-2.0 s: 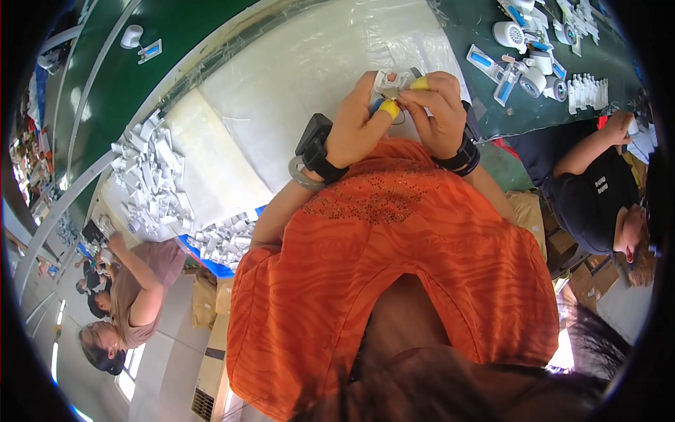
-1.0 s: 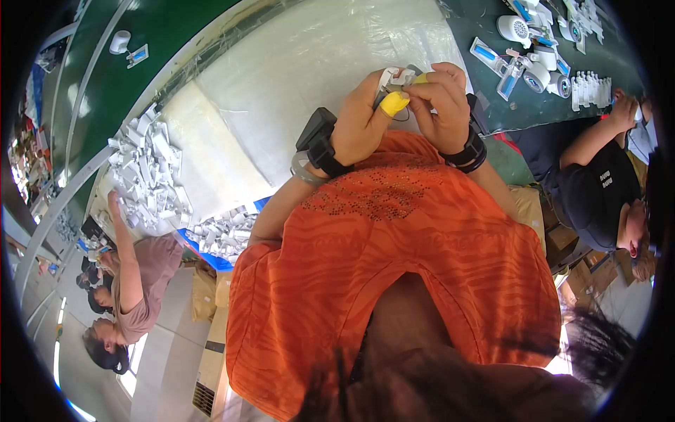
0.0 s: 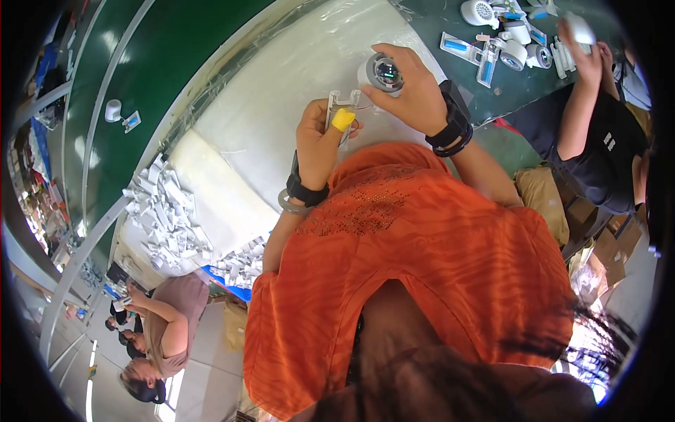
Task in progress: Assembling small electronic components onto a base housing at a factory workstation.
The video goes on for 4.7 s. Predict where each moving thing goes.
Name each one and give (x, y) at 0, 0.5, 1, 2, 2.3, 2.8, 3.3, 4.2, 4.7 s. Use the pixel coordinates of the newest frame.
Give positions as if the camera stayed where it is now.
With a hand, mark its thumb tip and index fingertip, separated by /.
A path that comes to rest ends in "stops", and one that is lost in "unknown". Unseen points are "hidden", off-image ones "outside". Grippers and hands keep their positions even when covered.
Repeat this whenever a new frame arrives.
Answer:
white mini fan with wired battery handle: (364, 90) (370, 87) (369, 88) (369, 87) (367, 87) (328, 78) (187, 41) (130, 113) (130, 113)
white mini fan with wired battery handle: (470, 50) (470, 50) (470, 50) (470, 50) (470, 50) (470, 50) (473, 51) (386, 105) (362, 124)
left hand: (346, 114)/(341, 106) (346, 111)/(345, 105) (348, 113)/(349, 106) (348, 114)/(348, 106) (347, 114)/(348, 106) (282, 80)/(291, 75) (197, 78)/(184, 72) (391, 116)/(390, 73) (363, 139)/(359, 117)

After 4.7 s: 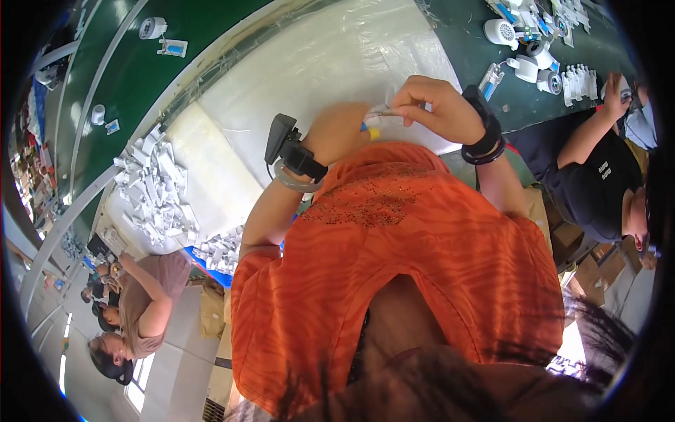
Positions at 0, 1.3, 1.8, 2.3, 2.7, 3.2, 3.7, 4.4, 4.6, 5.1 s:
white mini fan with wired battery handle: (380, 116) (383, 94) (384, 92) (384, 94) (385, 93) (397, 88) (393, 86) (394, 87) (393, 87) (362, 73)
left hand: (373, 133)/(372, 111) (378, 110)/(386, 91) (381, 110)/(389, 91) (384, 105)/(388, 90) (381, 103)/(388, 92) (380, 109)/(389, 94) (367, 101)/(365, 95) (367, 106)/(367, 97) (368, 107)/(368, 99) (316, 70)/(323, 67)
right hand: (403, 119)/(398, 113) (396, 107)/(398, 98) (397, 103)/(399, 96) (398, 102)/(398, 98) (395, 105)/(397, 101) (396, 96)/(396, 64) (391, 87)/(410, 57) (390, 87)/(410, 58) (390, 87)/(409, 58) (436, 78)/(440, 61)

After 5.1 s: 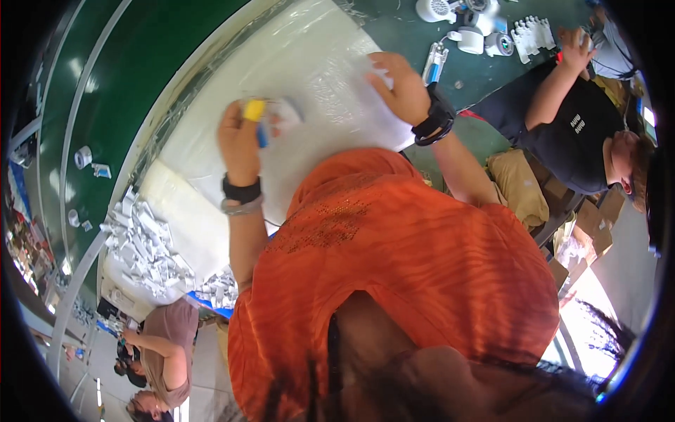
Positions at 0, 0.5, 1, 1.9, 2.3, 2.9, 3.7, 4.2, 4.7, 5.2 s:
white mini fan with wired battery handle: (270, 119) (147, 85) (105, 125) stops
white mini fan with wired battery handle: (447, 50) (446, 55) (438, 66) (319, 98) (299, 95) (298, 87) (302, 84) (300, 84) (295, 83) (295, 78)
left hand: (251, 107)/(259, 100) (170, 109)/(156, 105) (254, 106)/(253, 95) (320, 114)/(320, 85) (292, 91)/(300, 80) (299, 103)/(301, 81) (303, 101)/(305, 79) (302, 96)/(301, 79) (294, 92)/(299, 79) (282, 99)/(279, 93)
right hand: (374, 77)/(375, 58) (454, 47)/(444, 37) (443, 63)/(443, 57) (347, 109)/(344, 101) (324, 86)/(321, 78) (317, 93)/(312, 88) (317, 89)/(313, 85) (315, 90)/(311, 85) (310, 89)/(304, 82) (306, 75)/(313, 37)

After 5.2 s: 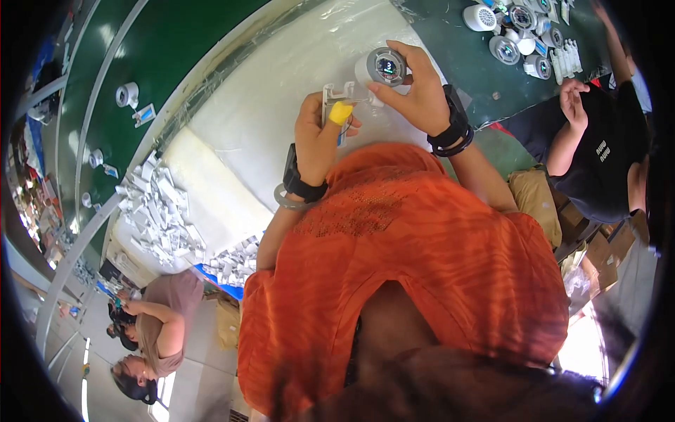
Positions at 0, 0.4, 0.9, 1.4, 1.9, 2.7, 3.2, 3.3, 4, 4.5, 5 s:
white mini fan with wired battery handle: (363, 88) (368, 85) (368, 88) (368, 88) (371, 89) (370, 90) (371, 90) (371, 90) (370, 92) (364, 90) (213, 36)
left hand: (343, 106)/(340, 98) (346, 106)/(344, 102) (353, 110)/(355, 103) (347, 110)/(346, 106) (350, 113)/(348, 106) (346, 111)/(348, 108) (347, 112)/(349, 107) (348, 112)/(350, 107) (347, 113)/(350, 110) (336, 102)/(343, 99) (193, 78)/(204, 60)
right hand: (374, 87)/(390, 46) (375, 86)/(391, 43) (376, 84)/(389, 43) (378, 86)/(390, 45) (379, 86)/(392, 46) (376, 89)/(391, 48) (377, 88)/(392, 47) (377, 88)/(392, 47) (379, 89)/(391, 50) (374, 87)/(386, 53) (422, 43)/(426, 29)

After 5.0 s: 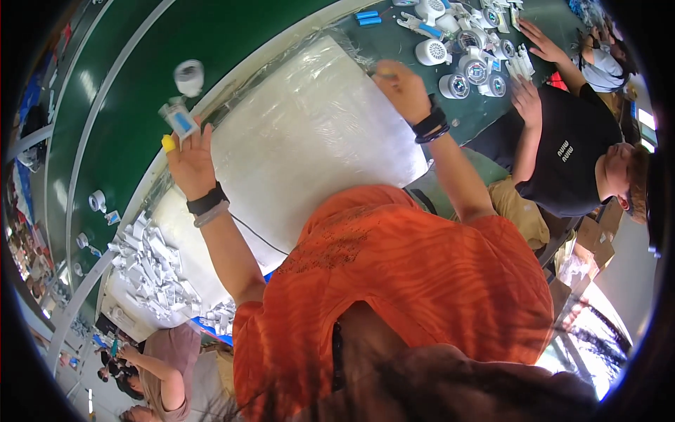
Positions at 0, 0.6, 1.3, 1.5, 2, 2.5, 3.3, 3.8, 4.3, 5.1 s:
white mini fan with wired battery handle: (184, 100) (109, 179) stops
white mini fan with wired battery handle: (428, 44) (421, 50) (342, 139) (323, 176) (306, 176) (279, 178) (276, 177) (270, 182) (266, 183) (253, 193)
left hand: (169, 141)/(178, 122) (278, 150)/(287, 141) (321, 162)/(293, 126) (318, 160)/(282, 127) (302, 162)/(294, 131) (299, 159)/(307, 148) (316, 165)/(310, 141) (309, 163)/(312, 139) (312, 165)/(317, 139) (322, 159)/(320, 135)
right hand: (377, 82)/(379, 67) (419, 68)/(440, 47) (383, 101)/(355, 117) (339, 145)/(331, 160) (325, 176)/(316, 174) (324, 161)/(322, 154) (326, 155)/(323, 149) (328, 154)/(323, 148) stops

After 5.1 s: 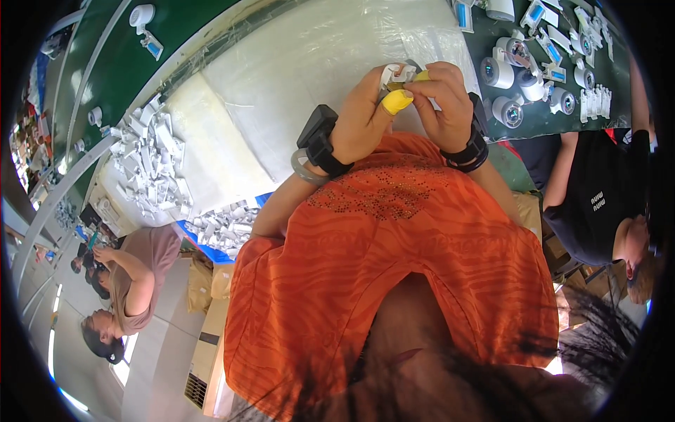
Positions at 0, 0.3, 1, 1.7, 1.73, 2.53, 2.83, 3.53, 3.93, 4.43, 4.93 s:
white mini fan with wired battery handle: (398, 79) (411, 78) (454, 65) outside stops
white mini fan with wired battery handle: outside outside outside outside outside (487, 21) (529, 46) (510, 75) (384, 48) (368, 66) (374, 87)
left hand: (401, 94)/(404, 70) (396, 92)/(405, 75) (362, 85)/(380, 71) (204, 27)/(218, 13) (212, 30)/(225, 19) (377, 87)/(385, 86) (374, 81)/(384, 81) (394, 86)/(406, 82) (383, 78)/(383, 64) (373, 95)/(363, 70) (365, 97)/(371, 65)
right hand: (411, 93)/(409, 85) (408, 96)/(409, 89) (402, 78)/(424, 37) (456, 36)/(467, 19) (460, 33)/(472, 17) (489, 23)/(496, 22) (544, 57)/(538, 52) (530, 81)/(528, 71) (406, 93)/(401, 81) (393, 77)/(394, 73) (397, 121)/(393, 117)

